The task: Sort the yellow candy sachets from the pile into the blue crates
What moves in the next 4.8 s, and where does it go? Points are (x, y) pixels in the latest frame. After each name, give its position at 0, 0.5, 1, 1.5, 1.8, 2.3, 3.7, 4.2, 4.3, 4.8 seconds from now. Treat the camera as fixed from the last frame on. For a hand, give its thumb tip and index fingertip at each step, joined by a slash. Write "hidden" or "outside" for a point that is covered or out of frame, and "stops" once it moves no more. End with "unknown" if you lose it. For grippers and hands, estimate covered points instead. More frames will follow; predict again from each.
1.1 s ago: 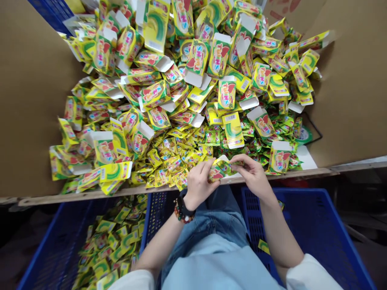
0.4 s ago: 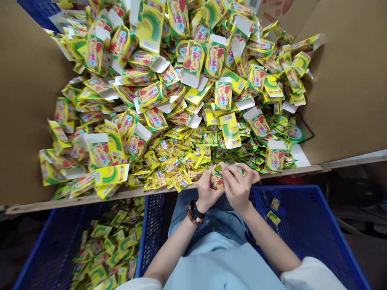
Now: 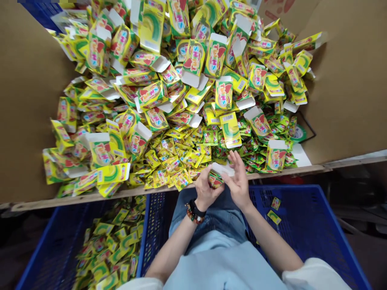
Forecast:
yellow-green candy box: (231, 130) (231, 130) (231, 130) (231, 130) (231, 130) (231, 130) hidden (219, 173) (219, 177) (223, 174)
bunch of yellow and green candy sachets: hidden hidden hidden hidden (182, 180) (207, 179) (263, 173) (227, 170) (224, 170) hidden
right hand: (222, 174)/(223, 156) (213, 178)/(208, 167) (222, 188)/(214, 177) (214, 162)/(218, 165) (217, 165)/(222, 166) (208, 185)/(213, 176) (265, 177)/(265, 175) (233, 176)/(223, 176) (229, 176)/(220, 175) (225, 174)/(220, 172)

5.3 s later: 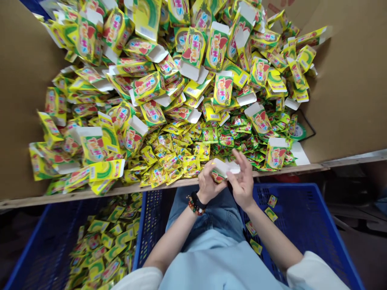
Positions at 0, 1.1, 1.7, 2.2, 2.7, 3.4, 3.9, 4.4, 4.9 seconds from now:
yellow-green candy box: (276, 154) (276, 154) (276, 154) (276, 154) (276, 154) (277, 153) (231, 165) (226, 174) (222, 176)
bunch of yellow and green candy sachets: hidden hidden hidden (209, 157) (207, 156) (285, 159) (248, 182) (234, 173) hidden
left hand: (226, 178)/(214, 164) (222, 180)/(216, 164) (207, 157)/(203, 149) (200, 156)/(202, 153) (202, 157)/(201, 155) (239, 167)/(241, 165) (244, 169)/(231, 158) (232, 176)/(226, 168) (227, 176)/(224, 166)
right hand: (226, 171)/(225, 156) (215, 180)/(209, 167) (239, 160)/(234, 150) (219, 158)/(218, 158) (211, 156)/(213, 153) (288, 161)/(288, 157) (249, 190)/(238, 187) (237, 170)/(227, 167) (228, 171)/(222, 170)

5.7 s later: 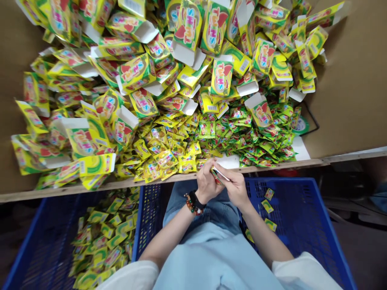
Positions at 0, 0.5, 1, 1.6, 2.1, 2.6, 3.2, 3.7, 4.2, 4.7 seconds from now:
yellow-green candy box: (220, 173) (215, 173) (212, 169) hidden hidden hidden hidden hidden hidden hidden
yellow-green candy box: (180, 105) (180, 105) (180, 105) (180, 105) (180, 105) (180, 105) (180, 107) (216, 144) (210, 160) (218, 168)
bunch of yellow and green candy sachets: hidden hidden hidden hidden hidden (213, 168) (231, 166) (243, 154) (227, 159) (223, 164)
left hand: (224, 177)/(215, 164) (223, 178)/(214, 166) (221, 175)/(212, 159) (184, 167)/(188, 154) (196, 163)/(196, 160) (216, 168)/(212, 170) (181, 121)/(186, 113) (217, 154)/(219, 157) (211, 164)/(215, 151) (223, 169)/(218, 161)
right hand: (218, 174)/(211, 165) (215, 175)/(211, 165) (215, 176)/(211, 162) (248, 158)/(246, 152) (240, 159)/(241, 163) (221, 164)/(217, 165) (232, 164)/(232, 159) (248, 156)/(247, 150) (233, 156)/(235, 153) (228, 164)/(223, 160)

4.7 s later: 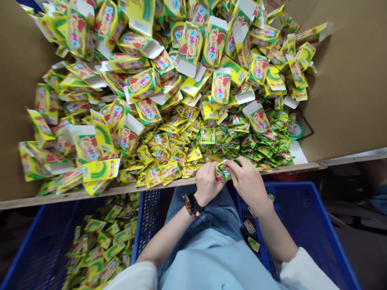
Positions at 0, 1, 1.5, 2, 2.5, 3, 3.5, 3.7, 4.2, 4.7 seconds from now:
yellow-green candy box: hidden hidden hidden hidden hidden hidden (181, 96) (207, 117) (213, 164) (209, 166)
bunch of yellow and green candy sachets: hidden hidden hidden hidden (191, 169) (215, 172) (231, 174) (237, 167) (220, 159) hidden
left hand: (224, 173)/(219, 165) (221, 180)/(213, 168) (216, 175)/(212, 162) (171, 174)/(162, 167) (186, 172)/(184, 171) (210, 165)/(209, 166) (191, 102)/(194, 101) (202, 123)/(207, 112) (220, 171)/(214, 148) (217, 169)/(210, 152)
right hand: (229, 167)/(224, 164) (214, 173)/(211, 157) (209, 177)/(203, 165) (236, 167)/(231, 159) (200, 167)/(196, 168) (216, 167)/(215, 163) (232, 170)/(232, 167) (238, 165)/(238, 162) (223, 158)/(218, 159) (212, 158)/(209, 152)

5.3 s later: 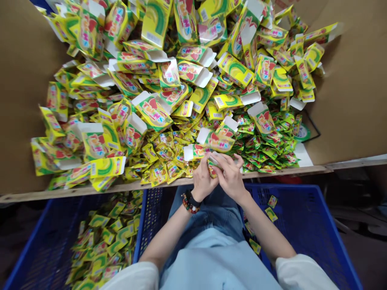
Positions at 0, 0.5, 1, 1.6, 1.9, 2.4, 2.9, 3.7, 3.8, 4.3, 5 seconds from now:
yellow-green candy box: (213, 166) (214, 170) (212, 170) (212, 172) (216, 175) hidden hidden hidden hidden hidden hidden
yellow-green candy box: (198, 151) (198, 151) (198, 151) (198, 151) (198, 151) (198, 151) (198, 151) (198, 151) (198, 151) (198, 151) (190, 162)
bunch of yellow and green candy sachets: hidden hidden hidden hidden hidden hidden (225, 166) (201, 176) (202, 181) (208, 175) (228, 165)
left hand: (218, 170)/(210, 153) (219, 177)/(211, 168) (220, 175)/(210, 160) (216, 175)/(209, 160) (223, 185)/(214, 165) (192, 170)/(193, 172) (195, 171)/(195, 163) (194, 168)/(201, 167) (199, 169)/(204, 166) (205, 178)/(206, 162) (199, 161)/(187, 163)
right hand: (217, 167)/(211, 157) (212, 170)/(207, 156) (210, 177)/(207, 163) (211, 172)/(206, 162) (227, 180)/(219, 172) (252, 163)/(250, 162) (231, 159)/(233, 151) (206, 171)/(201, 169) (205, 175)/(200, 174) (206, 180)/(204, 179) (225, 166)/(227, 163)

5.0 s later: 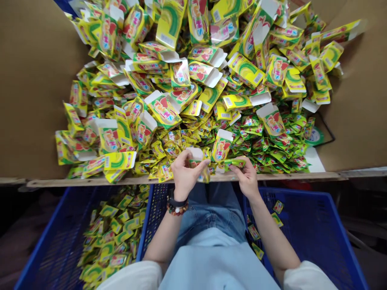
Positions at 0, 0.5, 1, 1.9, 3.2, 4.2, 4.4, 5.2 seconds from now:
yellow-green candy box: (196, 159) (210, 168) (205, 175) (207, 171) hidden hidden hidden hidden
yellow-green candy box: (221, 146) (221, 146) (221, 146) (221, 146) (221, 146) (221, 146) (219, 154) (217, 168)
bunch of yellow and green candy sachets: (233, 164) (219, 162) hidden hidden hidden hidden hidden hidden
bunch of yellow and green candy sachets: hidden hidden hidden hidden hidden (223, 172) (245, 162) (223, 163)
left hand: (204, 160)/(193, 161) (220, 172)/(208, 156) (215, 176)/(207, 165) (216, 178)/(208, 163) (209, 158)/(209, 147) (219, 169)/(217, 167) (222, 158)/(211, 152) (220, 171)/(216, 158)
right hand: (230, 166)/(233, 163) (220, 164)/(216, 163) (210, 169)/(204, 167) (208, 174)/(204, 165) (253, 150)/(250, 150) (227, 167)/(228, 162) (248, 161)/(249, 158) (222, 160)/(216, 159)

